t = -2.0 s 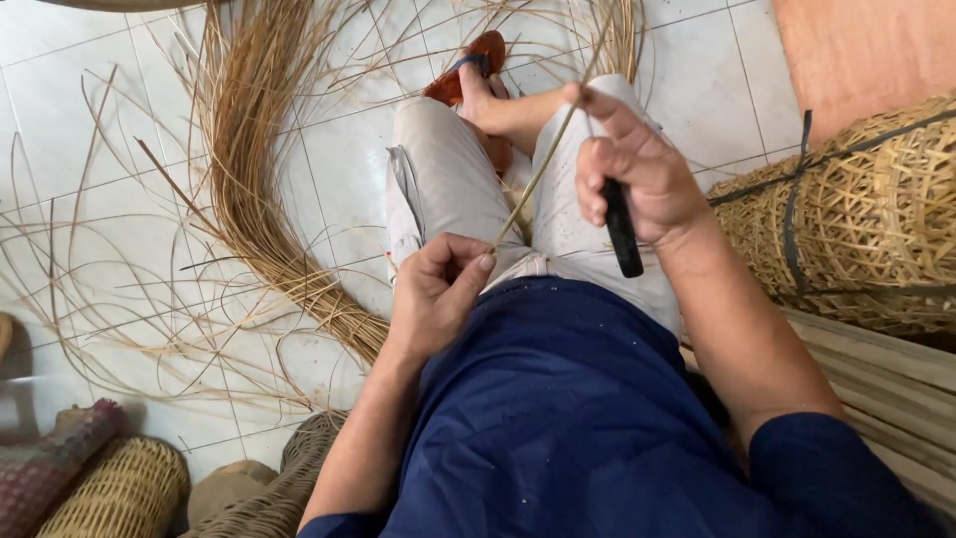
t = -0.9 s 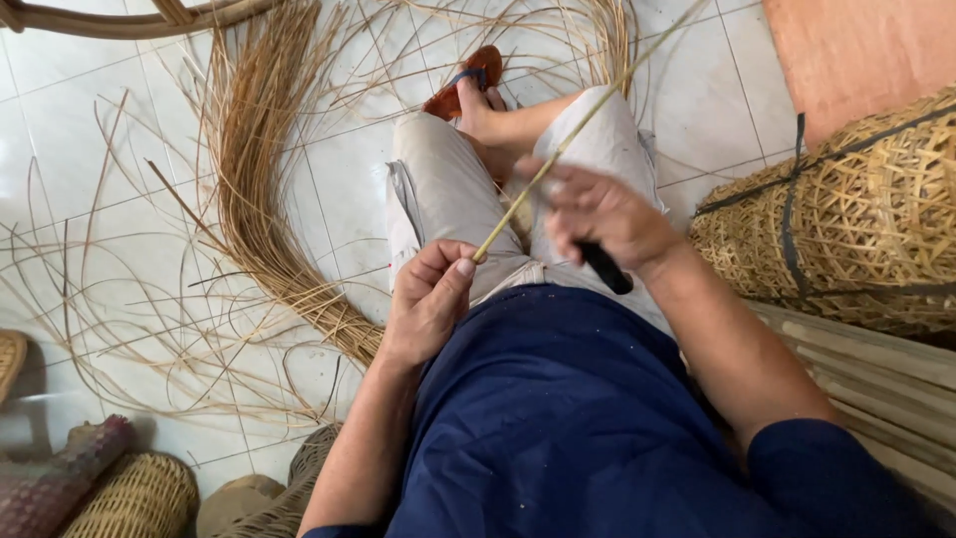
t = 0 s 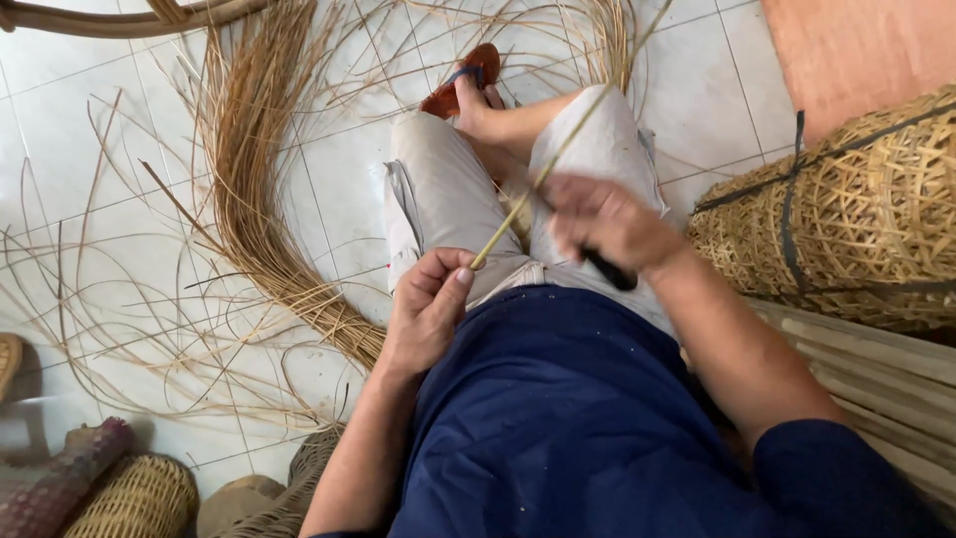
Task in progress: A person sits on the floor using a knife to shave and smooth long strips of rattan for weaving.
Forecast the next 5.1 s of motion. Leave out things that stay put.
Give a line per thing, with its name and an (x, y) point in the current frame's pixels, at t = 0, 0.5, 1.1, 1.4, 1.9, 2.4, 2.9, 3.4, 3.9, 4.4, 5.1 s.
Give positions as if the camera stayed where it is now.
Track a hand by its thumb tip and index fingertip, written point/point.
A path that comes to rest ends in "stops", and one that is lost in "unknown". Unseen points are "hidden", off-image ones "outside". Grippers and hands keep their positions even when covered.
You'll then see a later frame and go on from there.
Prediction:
black-handled knife: (550, 212) (553, 206) (504, 269) (578, 185) (543, 232) (551, 214) (503, 259) (501, 251) (494, 246) (471, 192) (482, 170)
long thin rattan strip: (568, 140) (568, 141) (584, 146) (567, 135) (541, 150) (565, 147) (543, 132) (542, 129) (550, 140) (514, 94) (529, 76)
left hand: (469, 273)/(481, 265) (484, 277)/(496, 261) (483, 262)/(483, 266) (484, 263)/(497, 256) (490, 265)/(507, 254) (482, 269)/(501, 268) (494, 248)/(512, 258) (508, 255)/(515, 266) (491, 251)/(496, 263) (473, 202)/(484, 206) (464, 193)/(479, 176)
right hand: (552, 222)/(542, 198) (558, 219)/(538, 182) (522, 292)/(481, 244) (571, 186)/(547, 131) (536, 237)/(510, 179) (552, 234)/(523, 176) (519, 282)/(482, 223) (514, 274)/(489, 204) (505, 267)/(490, 198) (487, 216)/(465, 126) (494, 202)/(460, 128)

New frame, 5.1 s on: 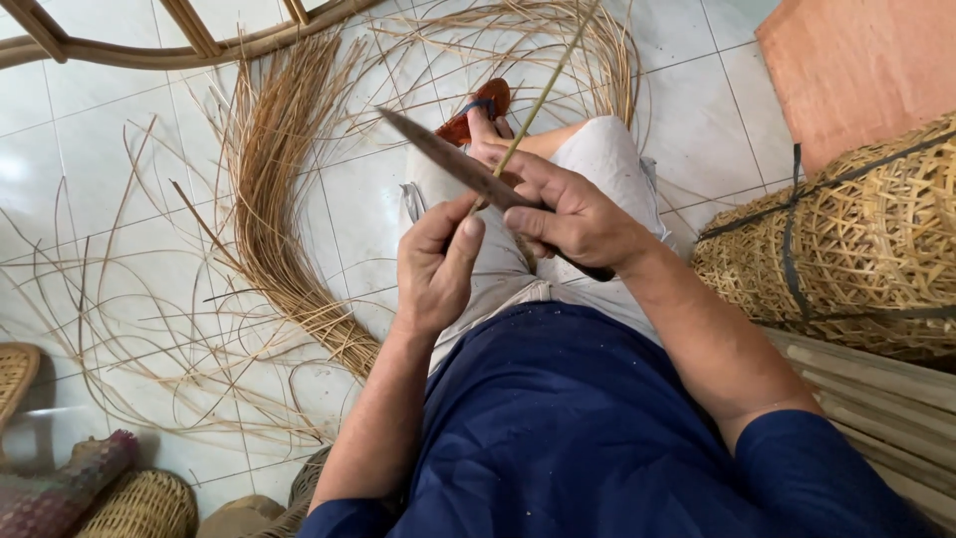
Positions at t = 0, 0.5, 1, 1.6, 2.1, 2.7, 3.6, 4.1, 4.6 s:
black-handled knife: (493, 188) (483, 214) (484, 241) (513, 225) (528, 247) (520, 241) (522, 232) (586, 163) (504, 261)
long thin rattan strip: (538, 105) (542, 92) (532, 93) (533, 95) (493, 162) (539, 109) (570, 122) (567, 138) (560, 184)
left hand: (476, 208)/(490, 194) (485, 221)/(490, 224) (474, 224)/(492, 230) (485, 237)/(496, 228) (472, 243)/(487, 238) (472, 236)/(489, 233) (471, 259)/(483, 270) (470, 269)/(480, 277) (490, 255)/(489, 275)
right hand: (504, 218)/(474, 150) (495, 241)/(468, 171) (493, 263)/(458, 205) (518, 239)/(478, 184) (524, 248)/(491, 199) (506, 242)/(472, 196) (528, 247)/(497, 202) (586, 185)/(566, 123) (523, 279)/(488, 233)

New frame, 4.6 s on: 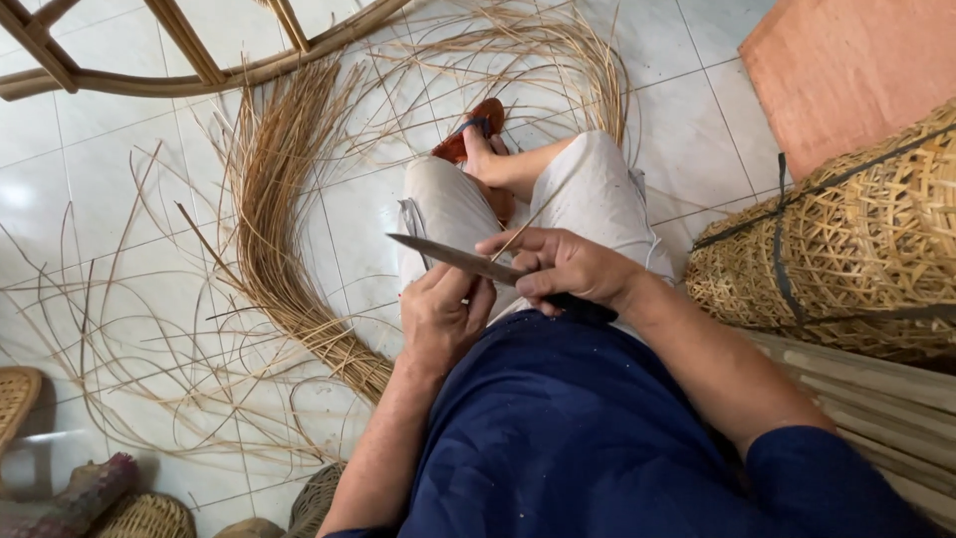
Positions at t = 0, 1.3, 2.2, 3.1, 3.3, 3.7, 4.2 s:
black-handled knife: (499, 272) (533, 253) (505, 276) (499, 263) (495, 262) (491, 258) (509, 237)
long thin rattan strip: (550, 197) (553, 152) (534, 157) (525, 185) (526, 177) (531, 179) (527, 194)
left hand: (485, 267)/(484, 286) (477, 274)/(486, 285) (485, 274)/(493, 292) (498, 268)/(507, 273) (502, 269)/(512, 279) (492, 269)/(501, 274) (490, 264)/(499, 263)
right hand: (518, 290)/(483, 246) (533, 251)/(509, 216) (518, 295)/(484, 238) (511, 284)/(494, 215) (508, 285)/(486, 217) (507, 278)/(493, 208) (518, 264)/(490, 208)

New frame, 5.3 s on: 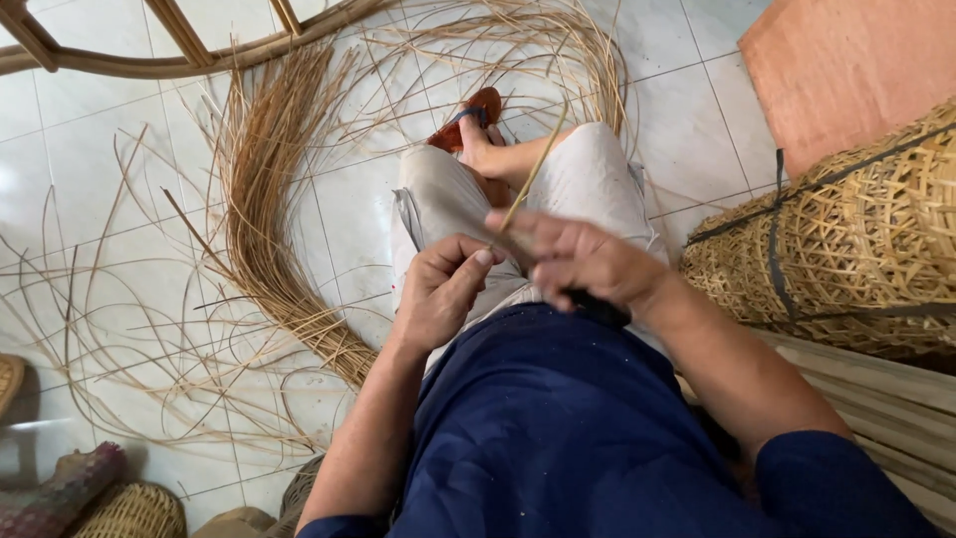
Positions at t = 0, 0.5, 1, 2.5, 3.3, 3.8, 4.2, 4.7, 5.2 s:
black-handled knife: (523, 257) (524, 262) (571, 215) (506, 248) (513, 242) (555, 209) (547, 250) (503, 280) (560, 235)
long thin rattan strip: (538, 164) (542, 179) (566, 168) (548, 160) (563, 165) (560, 180) (575, 162) (598, 158) (558, 157)
left hand: (486, 251)/(496, 260) (488, 267)/(499, 271) (488, 273)/(501, 272) (510, 253)/(521, 254) (521, 271)/(528, 257) (502, 268)/(513, 255) (474, 280)/(484, 282) (483, 277)/(498, 275) (491, 274)/(500, 254)
right hand: (532, 277)/(490, 216) (529, 271)/(506, 229) (565, 211)/(534, 171) (521, 272)/(493, 219) (525, 267)/(501, 199) (553, 227)/(534, 197) (550, 254)/(533, 226) (524, 306)/(493, 249) (557, 245)/(534, 172)

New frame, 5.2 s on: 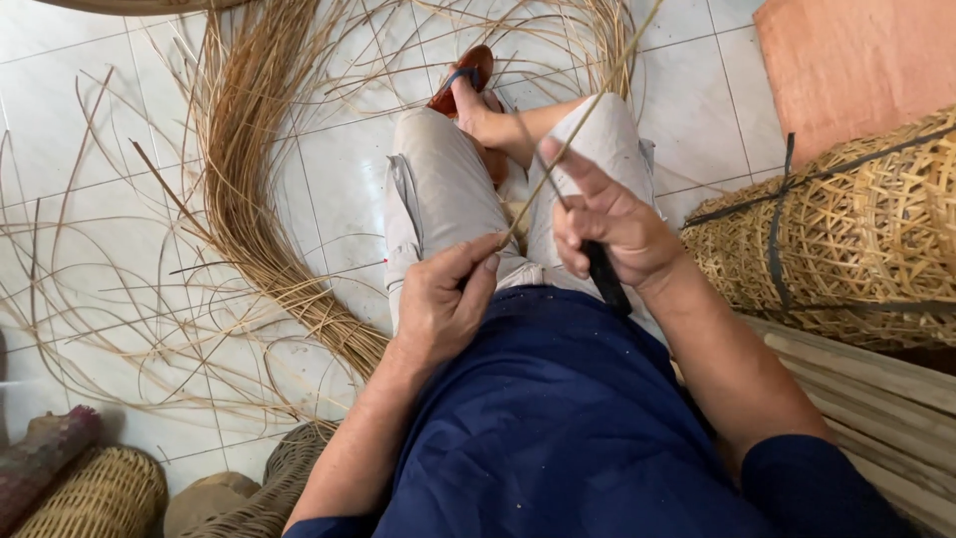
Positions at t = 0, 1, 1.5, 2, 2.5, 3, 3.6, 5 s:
black-handled knife: (571, 217) (589, 196) (554, 216) (533, 210) (509, 240) (498, 248) (497, 248) (494, 254)
left hand: (496, 257)/(507, 235) (491, 251)/(510, 231) (489, 248)/(502, 249) (496, 257)/(519, 242) (533, 247)/(537, 261) (520, 250)/(528, 258) (519, 251)/(520, 262) (520, 261)/(502, 280)
right hand: (567, 228)/(547, 147) (575, 194)/(547, 138) (553, 226)/(523, 169) (545, 236)/(520, 169) (519, 266)/(487, 200) (514, 268)/(491, 197) (512, 277)/(486, 195) (514, 282)/(488, 203)

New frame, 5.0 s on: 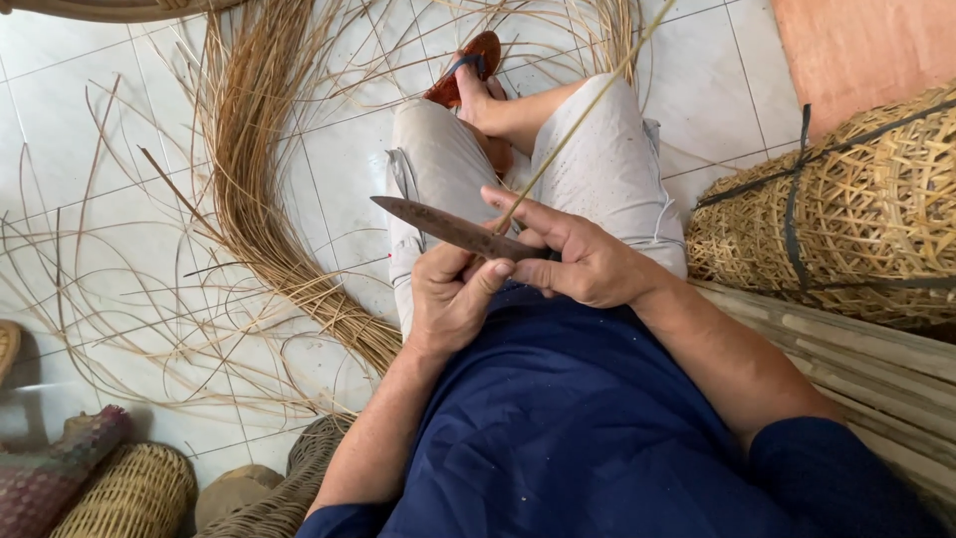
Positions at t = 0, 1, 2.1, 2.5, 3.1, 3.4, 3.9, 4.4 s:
black-handled knife: (493, 245) (635, 166) (583, 159) (503, 250) (556, 173) (556, 174) (507, 256) (562, 192)
long thin rattan strip: (578, 123) (582, 105) (583, 127) (571, 123) (580, 130) (558, 128) (570, 106) (541, 123)
left hand: (518, 251)/(502, 271) (475, 239)/(484, 234) (480, 257)/(484, 261) (486, 248)/(487, 264) (479, 249)/(485, 253) (486, 244)/(488, 256) (507, 243)/(510, 270) (489, 254)/(493, 272)
right hand: (514, 272)/(485, 193) (627, 138)/(601, 66) (584, 176)/(557, 129) (513, 270)/(475, 226) (569, 206)/(540, 150) (561, 194)/(531, 147) (522, 276)/(483, 231) (563, 210)/(535, 148)

